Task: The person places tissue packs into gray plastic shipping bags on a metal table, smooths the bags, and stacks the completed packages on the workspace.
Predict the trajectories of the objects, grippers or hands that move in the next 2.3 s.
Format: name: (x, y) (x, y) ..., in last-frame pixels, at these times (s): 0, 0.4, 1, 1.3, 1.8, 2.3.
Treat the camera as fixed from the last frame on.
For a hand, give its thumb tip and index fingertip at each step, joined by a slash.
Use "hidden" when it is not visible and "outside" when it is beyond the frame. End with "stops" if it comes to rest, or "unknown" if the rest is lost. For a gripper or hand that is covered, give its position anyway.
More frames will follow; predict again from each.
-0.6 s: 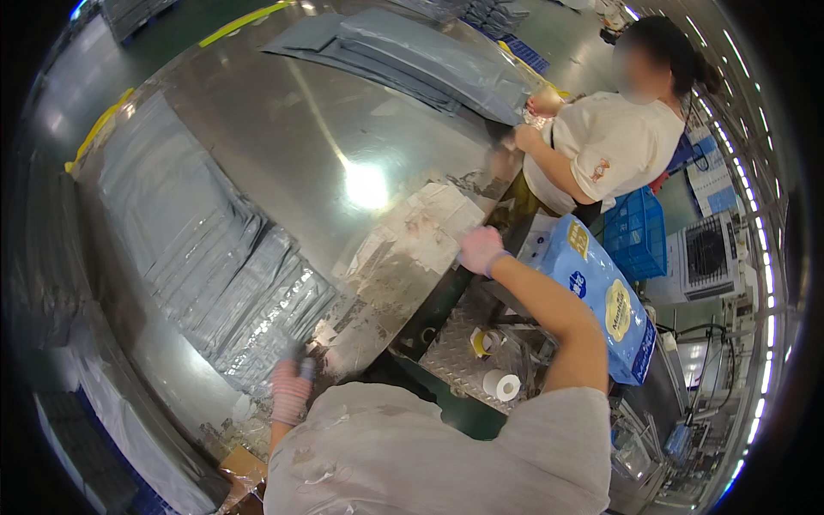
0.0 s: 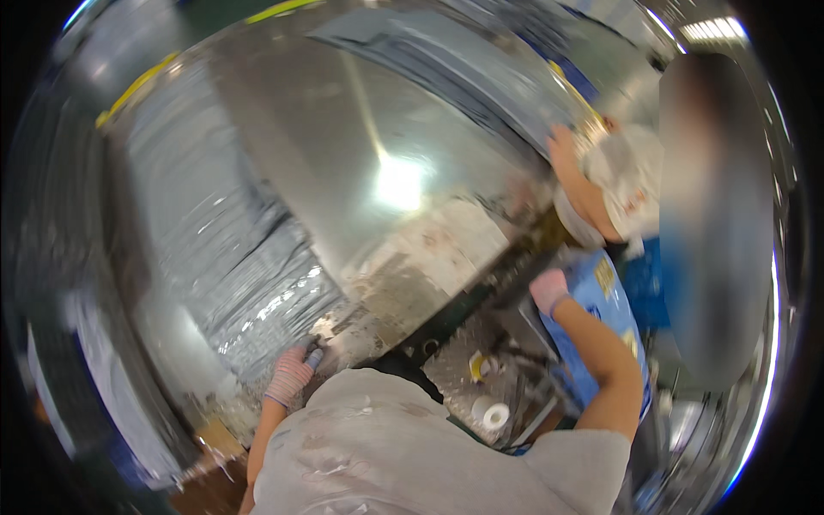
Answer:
blue Manhua tissue pack: (603, 328) (548, 326) (220, 292) (241, 259) (219, 358) outside
left hand: (320, 354)/(315, 342) (320, 348)/(313, 343) (311, 370)/(306, 363) (314, 370)/(309, 362) (281, 403)/(283, 387) (243, 493)/(183, 447)
right hand: (542, 294)/(541, 295) (485, 289)/(484, 286) (167, 175)/(168, 159) (331, 218)/(348, 227) (357, 321)/(348, 324) (317, 458)/(299, 409)

